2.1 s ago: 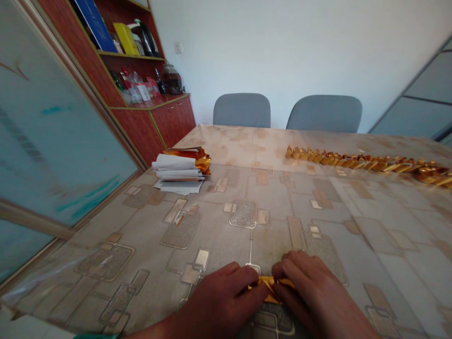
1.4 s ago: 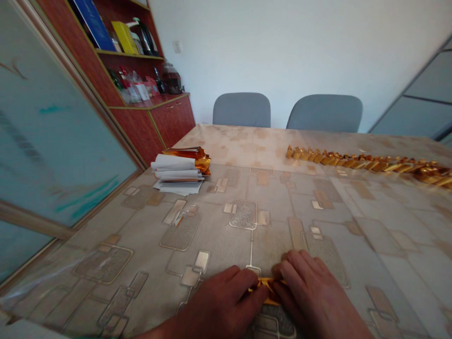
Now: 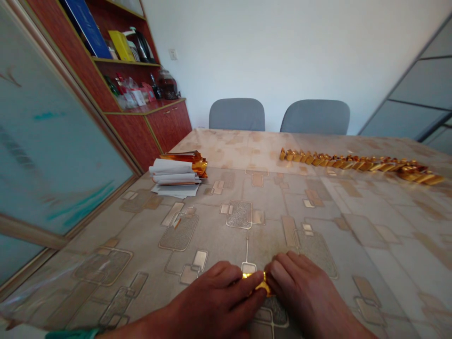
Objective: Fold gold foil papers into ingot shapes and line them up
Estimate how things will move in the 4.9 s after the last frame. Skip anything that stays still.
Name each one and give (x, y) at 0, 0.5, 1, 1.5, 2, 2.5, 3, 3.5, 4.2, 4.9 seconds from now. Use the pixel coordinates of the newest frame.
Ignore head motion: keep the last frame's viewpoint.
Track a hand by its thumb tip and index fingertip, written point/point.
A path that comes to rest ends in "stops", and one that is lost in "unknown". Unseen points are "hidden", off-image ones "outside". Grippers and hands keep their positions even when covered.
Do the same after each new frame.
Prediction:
folded gold foil paper: (258, 282) (259, 283) (258, 284) (255, 284) (254, 285) (260, 282) (262, 284) (263, 254) (257, 228) (264, 234)
left hand: (256, 330)/(267, 296) outside/(266, 295) outside/(261, 296) outside/(253, 298) (248, 328)/(251, 302) (259, 283)/(254, 278) (258, 285)/(253, 276) (264, 263)/(263, 257) (259, 222)/(248, 232) (261, 230)/(255, 239)
right hand: (278, 276)/(274, 291) (268, 288)/(271, 291) (268, 290)/(271, 291) (268, 290)/(271, 291) (264, 289)/(270, 290) (270, 277)/(268, 280) (281, 275)/(269, 271) (270, 254)/(269, 262) (290, 213)/(279, 232) (275, 230)/(277, 246)

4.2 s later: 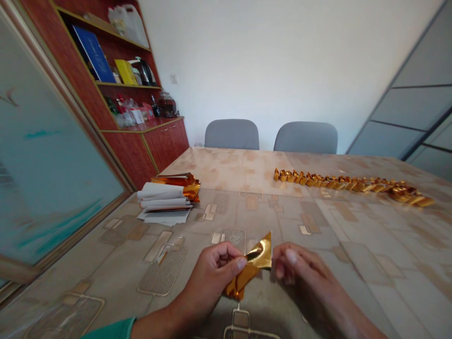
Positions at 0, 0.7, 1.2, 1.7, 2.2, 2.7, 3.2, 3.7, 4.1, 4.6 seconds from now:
folded gold foil paper: (250, 265) (258, 273) (260, 304) (247, 295) (241, 291) (240, 293) (245, 302) (250, 309) (250, 313) (252, 272)
left hand: (253, 258)/(241, 268) (255, 267)/(248, 279) (250, 292)/(250, 300) (247, 287)/(241, 291) outside/(245, 309) (234, 317)/(240, 313) (240, 300)/(240, 298) (250, 297)/(243, 300) (257, 306)/(245, 306) (258, 284)/(252, 264)
right hand: (285, 248)/(275, 268) (269, 270)/(273, 288) (281, 259)/(284, 264) (256, 298)/(254, 307) (251, 303)/(253, 309) (250, 288)/(251, 297) (252, 293)/(249, 304) (255, 288)/(261, 307) (256, 300)/(256, 309) (262, 271)/(266, 287)

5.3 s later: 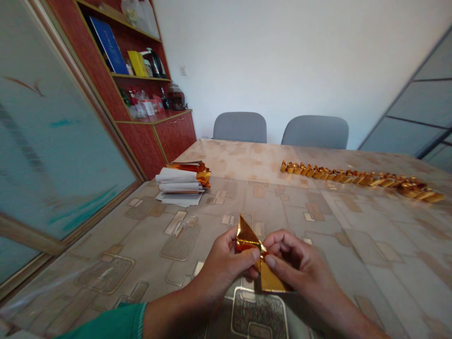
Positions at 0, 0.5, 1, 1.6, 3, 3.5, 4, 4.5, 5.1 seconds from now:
folded gold foil paper: (259, 254) (270, 257) (258, 240) (257, 249) (256, 250) (256, 247) (259, 238) (260, 241) (260, 243)
left hand: (265, 250)/(255, 244) (271, 259)/(265, 242) (262, 237)/(255, 241) (259, 240)/(251, 236) (266, 245)/(260, 238) (260, 239)/(256, 229) (266, 245)/(265, 241) (264, 246)/(271, 242) (267, 247)/(270, 247)
right hand: (267, 256)/(266, 252) (278, 262)/(278, 256) (270, 249)/(270, 255) (273, 263)/(259, 252) (259, 270)/(252, 268) (265, 262)/(255, 260) (265, 245)/(269, 259) (264, 248)/(272, 261) (264, 255)/(270, 269)

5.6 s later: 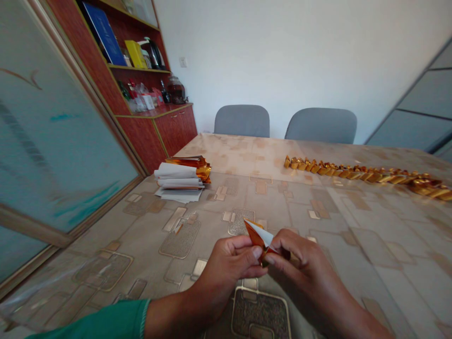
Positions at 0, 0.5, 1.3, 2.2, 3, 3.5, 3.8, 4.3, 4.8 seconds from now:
folded gold foil paper: (261, 240) (259, 242) (257, 239) (257, 238) (259, 240) (260, 239) (259, 240) (257, 240) (266, 260)
left hand: (270, 248)/(272, 247) (268, 249)/(271, 249) (261, 239)/(263, 236) (264, 239)/(263, 243) (265, 242)/(256, 239) (264, 242)/(258, 238) (263, 239)/(256, 236) (261, 238)/(250, 230) (269, 251)/(259, 253)
right hand: (265, 255)/(272, 268) (266, 249)/(271, 262) (274, 240)/(268, 240) (262, 246)/(269, 261) (260, 250)/(271, 268) (259, 251)/(271, 266) (262, 255)/(268, 267) (265, 255)/(268, 252) (268, 269)/(265, 271)

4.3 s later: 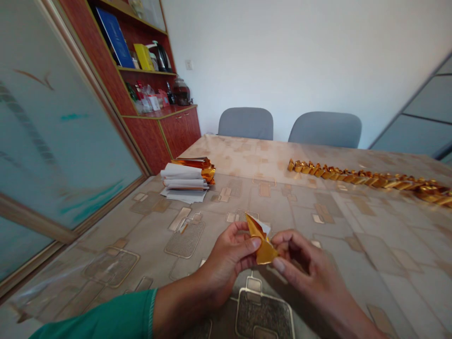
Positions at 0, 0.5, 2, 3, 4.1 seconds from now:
folded gold foil paper: (262, 242) (272, 263) (266, 255) (266, 259) (267, 247)
left hand: (266, 240)/(254, 232) (275, 253)/(264, 255) (270, 248)/(255, 242) (267, 250)/(253, 245) (276, 255)/(257, 248)
right hand: (270, 257)/(273, 255) (274, 272)/(271, 273) unknown

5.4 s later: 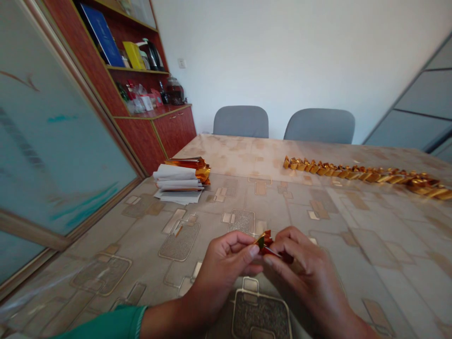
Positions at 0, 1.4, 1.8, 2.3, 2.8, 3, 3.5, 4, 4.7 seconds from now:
folded gold foil paper: (266, 245) (264, 245) (264, 248) (265, 250) (262, 247) (262, 245) (262, 244) (268, 233) (270, 249)
right hand: (265, 254)/(270, 265) (266, 256)/(273, 251) (268, 255)/(276, 263) (269, 251)/(276, 254) (265, 251)/(271, 262) (268, 251)/(272, 259) (267, 252)/(268, 260) (273, 240)/(272, 249) (261, 252)/(268, 264)

